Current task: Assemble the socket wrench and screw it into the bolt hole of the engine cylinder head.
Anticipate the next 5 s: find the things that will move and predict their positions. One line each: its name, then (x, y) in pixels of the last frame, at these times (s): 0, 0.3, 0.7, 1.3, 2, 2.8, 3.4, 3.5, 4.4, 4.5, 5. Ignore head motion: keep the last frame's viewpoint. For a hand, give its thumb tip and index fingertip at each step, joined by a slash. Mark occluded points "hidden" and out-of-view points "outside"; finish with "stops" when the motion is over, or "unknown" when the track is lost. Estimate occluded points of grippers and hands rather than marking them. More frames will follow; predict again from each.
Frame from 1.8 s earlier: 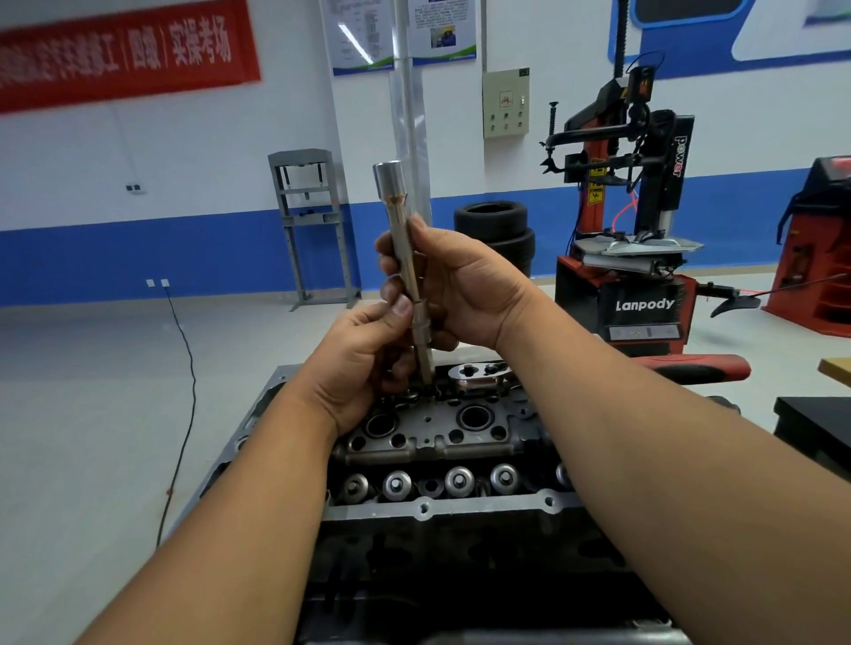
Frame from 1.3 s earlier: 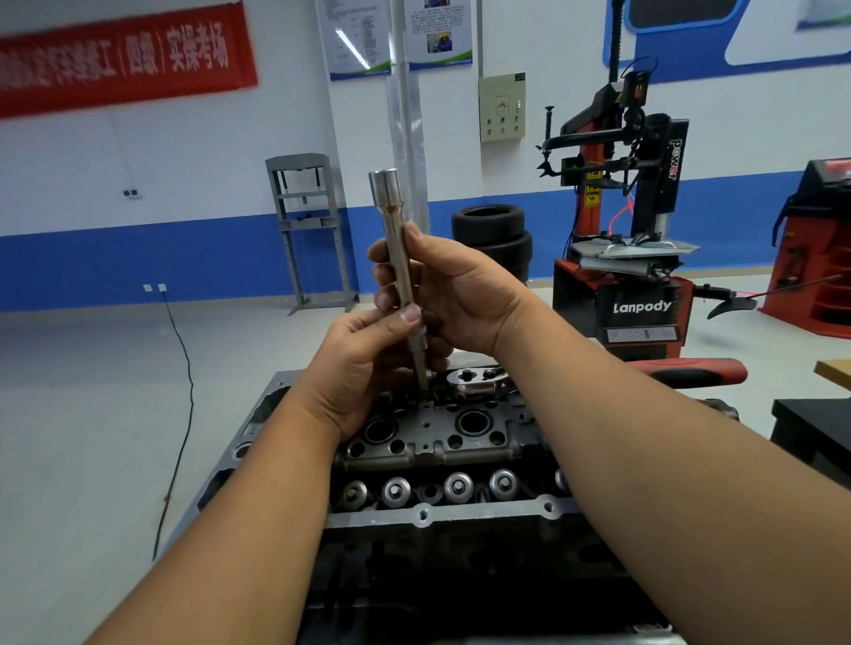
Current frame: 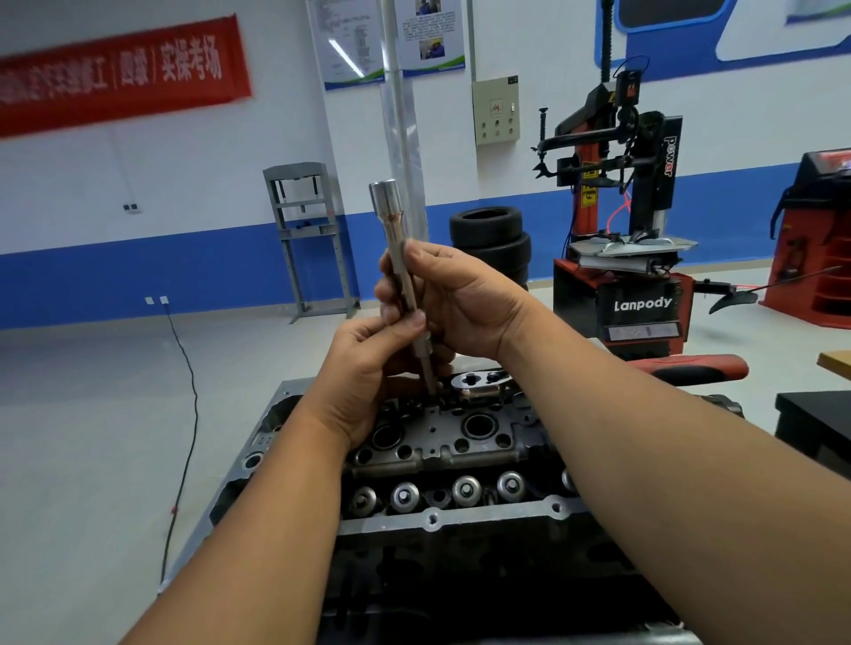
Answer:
chrome extension bar with bit socket: (407, 287) (411, 286) (414, 287) (413, 286) (412, 287) (407, 288) (415, 287) (413, 286) (392, 279) (387, 277) (405, 252)
left hand: (423, 315)/(437, 331) (434, 319)/(436, 326) (436, 324)/(435, 314) (417, 311)/(442, 318) (440, 331)/(434, 323) (434, 319)/(428, 322) (422, 310)/(433, 321) (414, 310)/(433, 324) (419, 306)/(417, 298) (413, 299)/(411, 297) (425, 275)/(413, 275)
right hand: (398, 251)/(382, 272) (395, 251)/(394, 269) (397, 251)/(393, 268) (403, 236)/(392, 267) (394, 255)/(386, 273) (395, 249)/(376, 274) (395, 240)/(387, 275) (402, 235)/(383, 276) (423, 310)/(428, 317) (415, 327)/(418, 339) (426, 386)/(413, 364)

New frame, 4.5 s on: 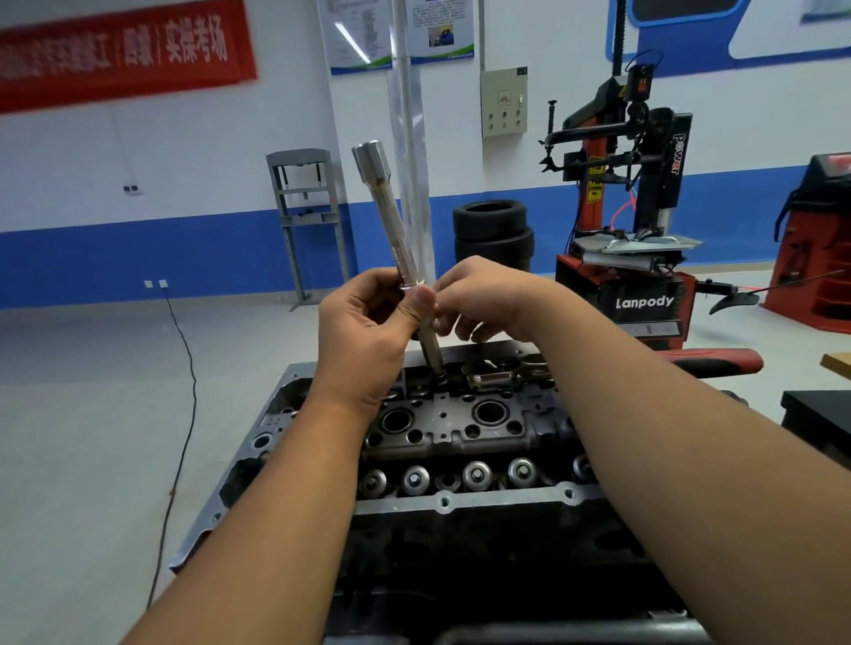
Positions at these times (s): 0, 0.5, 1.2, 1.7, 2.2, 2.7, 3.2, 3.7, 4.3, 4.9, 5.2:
chrome extension bar with bit socket: (404, 259) (421, 236) (284, 221) (332, 357) (447, 296) outside hidden outside outside outside outside
left hand: (430, 282)/(427, 280) (441, 259)/(428, 259) (306, 213)/(312, 241) (337, 360)/(352, 365) (451, 294)/(474, 305) unknown
right hand: (426, 313)/(428, 326) (436, 372)/(424, 351) (431, 385)/(442, 370) (428, 390)/(431, 372) (681, 173)/(666, 180) unknown

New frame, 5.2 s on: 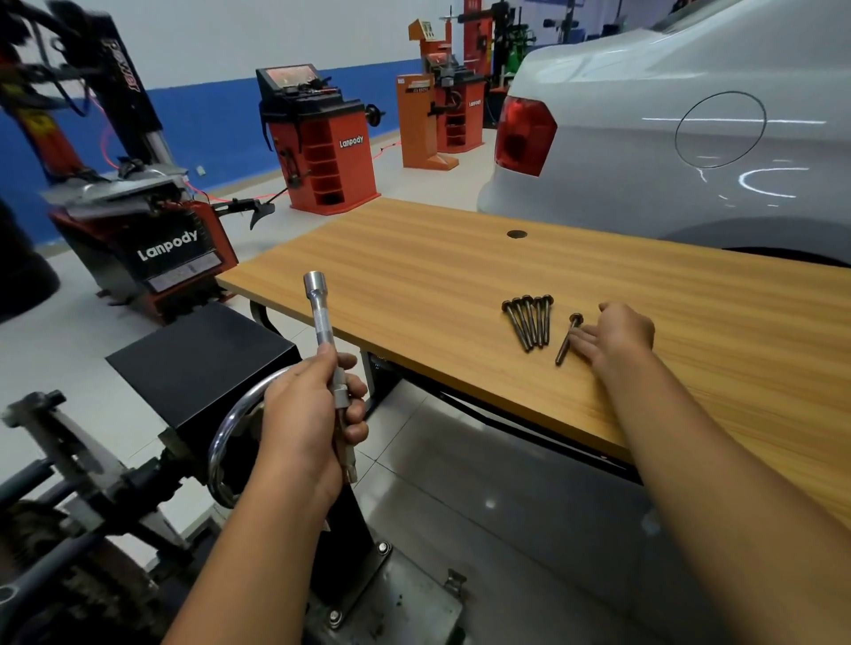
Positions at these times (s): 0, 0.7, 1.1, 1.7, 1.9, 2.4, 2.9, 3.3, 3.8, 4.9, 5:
chrome extension bar with bit socket: (334, 372) (291, 362) (278, 370) hidden hidden hidden hidden hidden hidden hidden hidden
left hand: (328, 346)/(353, 363) (288, 336)/(316, 346) (272, 345)/(305, 350) unknown
right hand: (605, 322)/(603, 317) (609, 319)/(605, 313) (595, 331)/(587, 320) outside outside outside outside outside unknown

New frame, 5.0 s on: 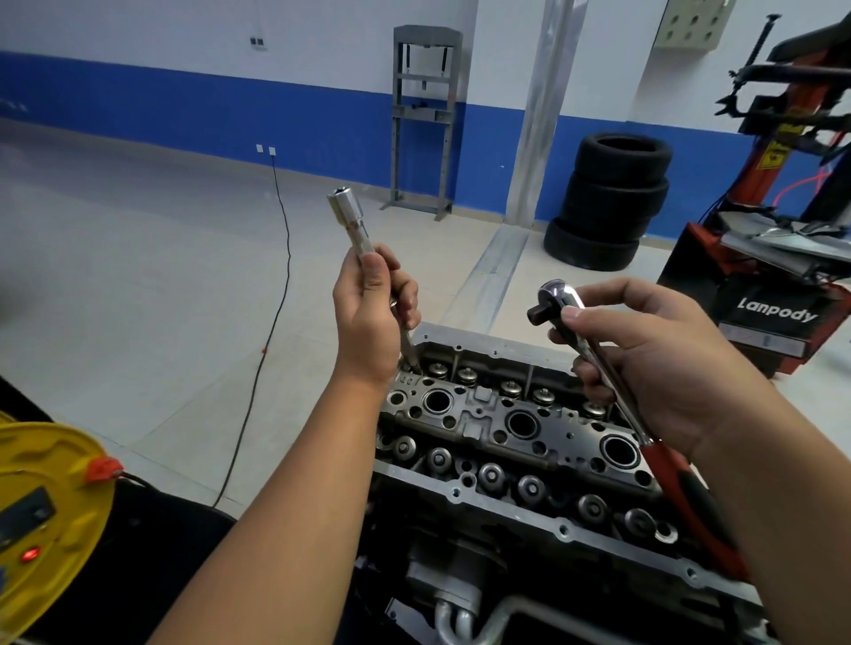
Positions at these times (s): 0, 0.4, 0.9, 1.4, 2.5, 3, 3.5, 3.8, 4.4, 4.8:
chrome extension bar with bit socket: (378, 279) (377, 269) (398, 273) (412, 271) hidden (417, 291) (394, 287) (396, 287) (415, 291) (399, 287)
red-handled ratchet wrench: (645, 439) (643, 442) (613, 388) (616, 181) (574, 238) (452, 183) (452, 197) (460, 173) (497, 160) (540, 194)
left hand: (372, 250)/(395, 267) (373, 237)/(397, 277) (404, 249)/(420, 281) (421, 255)/(431, 291) unknown
right hand: (560, 316)/(564, 305) (554, 329)/(559, 313) (513, 245)/(520, 243) (381, 153)/(389, 144) (393, 176)/(424, 181) (461, 230)/(488, 230) (462, 224)/(469, 223) (482, 194)/(473, 189) (502, 177)/(486, 175) (476, 226)/(464, 217)

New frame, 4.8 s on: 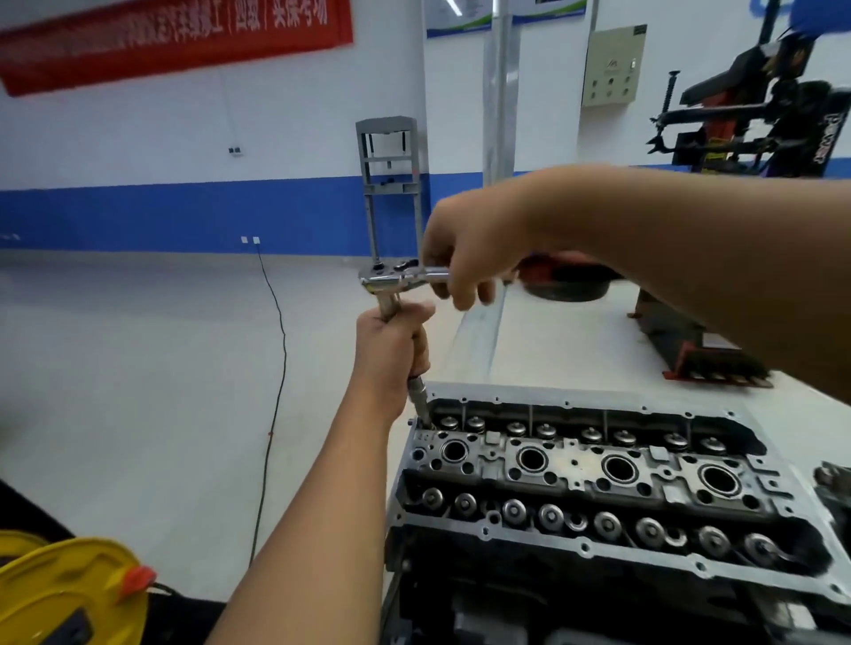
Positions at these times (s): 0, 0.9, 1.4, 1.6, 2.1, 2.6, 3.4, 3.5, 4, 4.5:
chrome extension bar with bit socket: (406, 359) (418, 334) (410, 352) (418, 352) (400, 353) (421, 339) (398, 352) stops
red-handled ratchet wrench: (505, 273) (493, 328) (507, 259) (537, 253) (633, 388) (657, 442) stops
left hand: (431, 314)/(419, 331) (429, 322)/(430, 324) (400, 318)/(415, 321) (411, 320)/(422, 324) (399, 318)/(407, 315) (432, 331)/(424, 338) (389, 356)/(418, 358) (397, 359)/(418, 360) (401, 355)/(414, 364) (404, 357)/(406, 352)
right hand: (461, 303)/(450, 296) (444, 290)/(385, 249) (445, 259)/(370, 245) (456, 249)/(392, 228) (546, 385)/(494, 357) (469, 321)/(462, 306) (396, 322)/(376, 339) (399, 321)/(380, 345) (390, 319)/(374, 343) (390, 330)/(384, 340)

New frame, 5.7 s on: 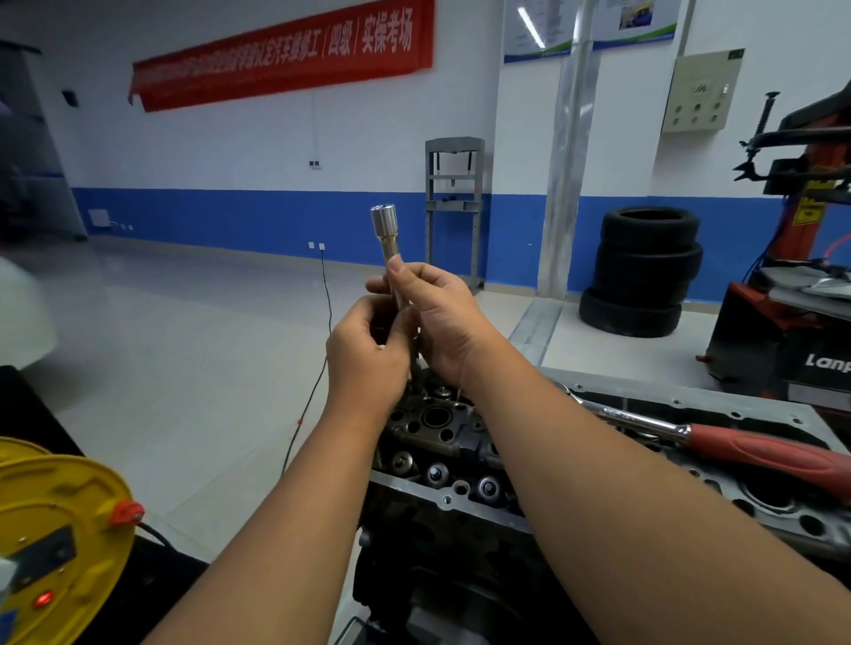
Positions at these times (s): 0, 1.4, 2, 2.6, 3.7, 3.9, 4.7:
right hand: (388, 262)/(378, 284) (392, 253)/(377, 285) (401, 250)/(376, 289) (389, 256)/(380, 287) (390, 258)/(388, 284) (405, 247)/(378, 289) (396, 257)/(382, 288)

